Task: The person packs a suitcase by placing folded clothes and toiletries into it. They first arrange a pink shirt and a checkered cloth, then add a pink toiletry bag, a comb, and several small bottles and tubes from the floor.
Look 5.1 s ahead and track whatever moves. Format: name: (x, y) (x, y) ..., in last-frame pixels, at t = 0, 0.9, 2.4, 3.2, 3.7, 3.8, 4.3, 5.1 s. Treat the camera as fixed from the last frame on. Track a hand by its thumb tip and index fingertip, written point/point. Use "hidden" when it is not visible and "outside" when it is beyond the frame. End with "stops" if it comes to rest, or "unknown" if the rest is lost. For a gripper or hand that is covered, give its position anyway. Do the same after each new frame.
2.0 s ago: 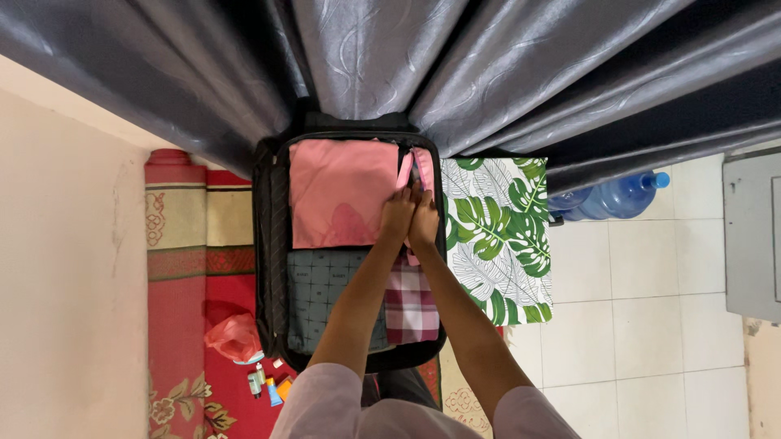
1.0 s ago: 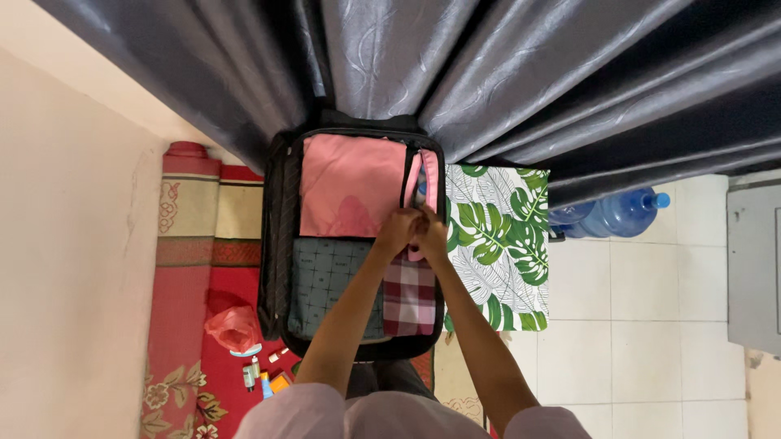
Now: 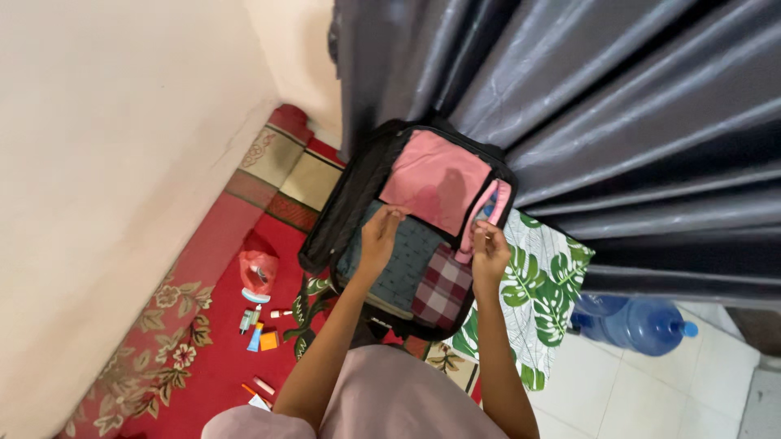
left hand: (397, 212)/(405, 211) (148, 344)/(163, 331) outside (147, 431)/(153, 417) (195, 398)/(201, 389) (208, 389)/(215, 381) (246, 363)/(250, 358) (262, 386)/(258, 384)
right hand: (479, 230)/(479, 224) (265, 265)/(262, 258) (159, 353)/(157, 344) (212, 336)/(211, 331) (243, 324)/(241, 322) (250, 320)/(249, 319) (267, 313)/(266, 312) (257, 334)/(254, 334)

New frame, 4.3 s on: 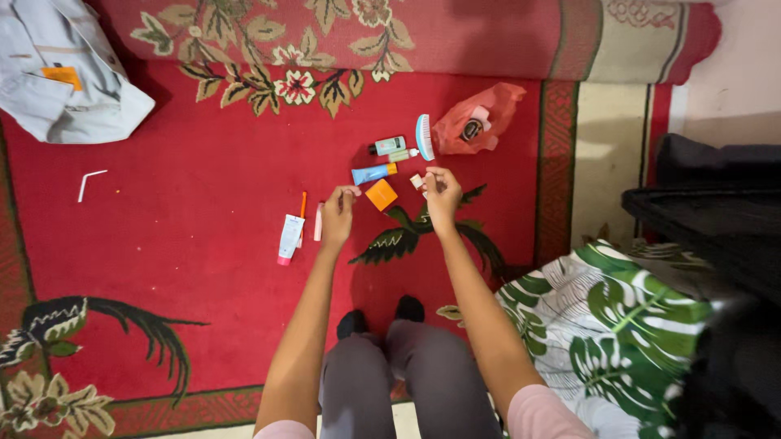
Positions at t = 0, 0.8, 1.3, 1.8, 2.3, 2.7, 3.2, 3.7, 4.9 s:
white tube with pink cap: (289, 239) (289, 239) (291, 228) (313, 221) (340, 191) (402, 193) outside hidden hidden
orange toothbrush: (303, 209) (303, 209) (301, 214) (331, 205) (387, 163) (463, 155) outside hidden outside
left hand: (348, 190)/(356, 190) (305, 217)/(304, 210) (302, 233)/(287, 225) (321, 220)/(311, 214) (340, 178)/(338, 177) (370, 181)/(368, 184) (565, 288)/(535, 252) outside outside
right hand: (429, 174)/(428, 172) (372, 170)/(370, 167) (315, 209)/(305, 206) (344, 202)/(339, 197) (390, 185)/(393, 174) (437, 180)/(437, 185) (664, 201)/(665, 213) outside outside

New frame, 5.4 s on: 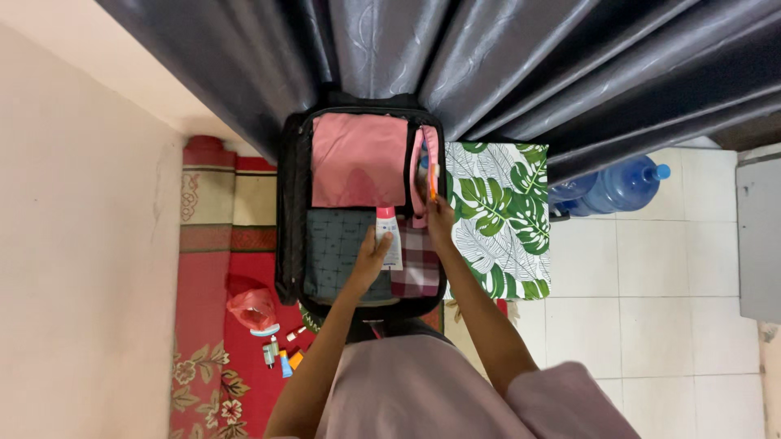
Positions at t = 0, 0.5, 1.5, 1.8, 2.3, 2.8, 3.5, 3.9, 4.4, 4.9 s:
white tube with pink cap: (388, 239) (387, 222) (374, 218) (374, 215) (406, 204) (445, 172) (419, 178) (420, 174) hidden hidden
left hand: (388, 234)/(388, 235) (387, 218)/(387, 217) (373, 214)/(375, 212) (374, 211)/(374, 206) (404, 201)/(406, 196) (423, 213)/(420, 197) (410, 203)/(409, 202) stops
right hand: (428, 197)/(427, 195) (419, 181)/(419, 171) (417, 186)/(416, 185) (418, 184)/(417, 189) (424, 187)/(421, 189) (442, 172)/(452, 170) (421, 189)/(425, 191) (424, 177)/(421, 186) (418, 173)/(416, 174) (418, 170)/(415, 181)

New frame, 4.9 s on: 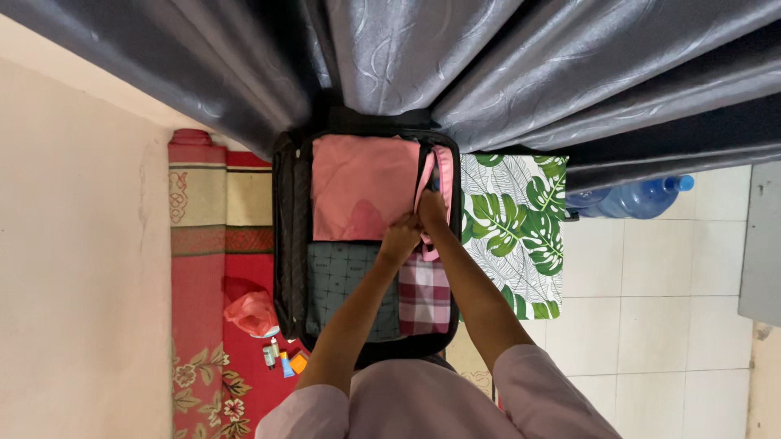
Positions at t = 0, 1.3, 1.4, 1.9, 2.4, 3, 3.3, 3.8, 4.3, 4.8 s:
left hand: (418, 231)/(418, 229) (383, 261)/(393, 253) (382, 263)/(392, 255) (369, 322)/(382, 309) (329, 420)/(342, 404) outside outside outside outside outside
right hand: (427, 191)/(423, 201) (447, 253)/(442, 245) (446, 256)/(441, 249) (436, 310)/(434, 300) (403, 387)/(399, 374) (325, 429)/(320, 417) outside outside outside outside

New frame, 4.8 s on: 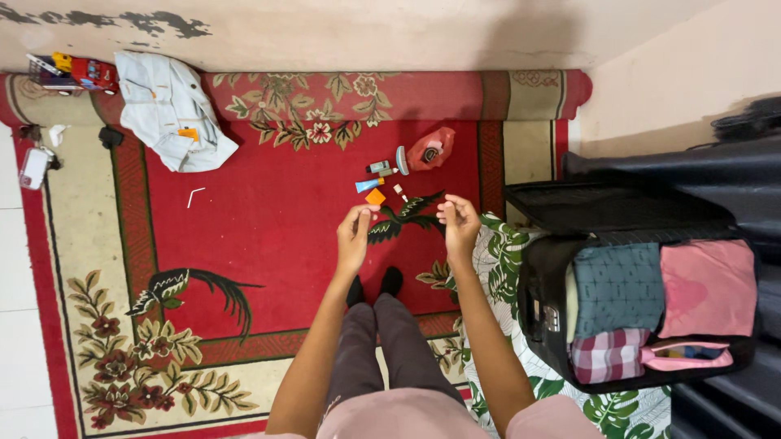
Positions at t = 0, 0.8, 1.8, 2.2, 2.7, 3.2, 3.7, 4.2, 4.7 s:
slim pink cosmetic tube: (353, 225) (353, 225) (356, 222) (356, 190) (359, 177) (356, 178) (356, 180) (368, 195) (391, 235)
orange square box: (375, 196) (375, 196) (377, 200) (377, 187) (378, 178) (375, 183) (377, 182) (401, 195) (424, 240)
blue and white comb: (402, 160) (402, 160) (402, 160) (402, 160) (404, 160) (405, 160) (402, 163) (443, 175) (465, 214)
left hand: (367, 210)/(377, 208) (369, 202)/(376, 200) (354, 226)/(359, 213) (363, 193)/(361, 193) (376, 178)/(367, 179) (373, 183)/(363, 181) (373, 184)/(365, 180) (393, 197)/(386, 196) (415, 240)/(403, 242)
right hand: (449, 204)/(448, 197) (416, 195)/(415, 192) (374, 211)/(384, 191) (374, 195)/(383, 180) (408, 167)/(409, 163) (403, 168)/(409, 168) (399, 172)/(403, 171) (437, 189)/(433, 189) (458, 235)/(455, 234)

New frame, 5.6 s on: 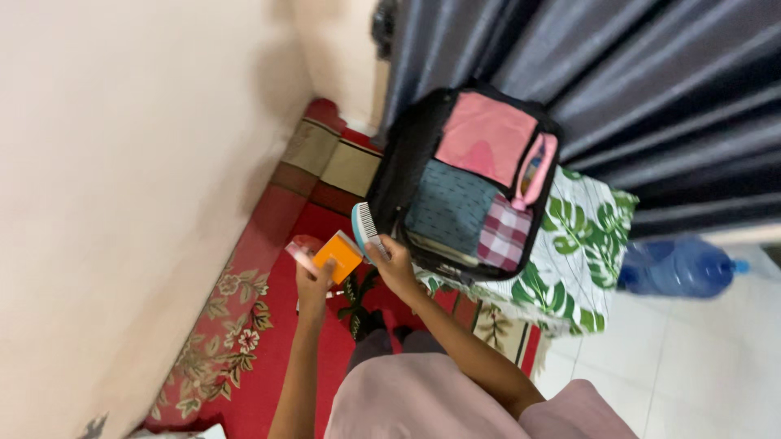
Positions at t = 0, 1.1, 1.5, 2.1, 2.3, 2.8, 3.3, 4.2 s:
slim pink cosmetic tube: (301, 257) (468, 191) (463, 187) (458, 178) (450, 180) (457, 170) (491, 180) hidden
orange square box: (338, 257) (495, 206) (491, 200) (486, 192) (477, 193) (483, 184) (504, 206) (476, 182)
blue and white comb: (366, 230) (534, 202) (524, 177) hidden hidden hidden hidden hidden
left hand: (330, 260)/(323, 257) (489, 204)/(474, 206) (487, 197)/(474, 195) (481, 189)/(469, 185) (473, 190)/(461, 186) (479, 182)/(467, 177) (504, 200)/(497, 180) (475, 176)/(470, 170)
right hand: (368, 245)/(367, 244) (530, 210)/(525, 214) (521, 187)/(519, 192) (523, 174)/(522, 171) (526, 168)/(526, 166) (523, 164)/(522, 166) (515, 166)/(500, 176) (528, 170)/(526, 178)

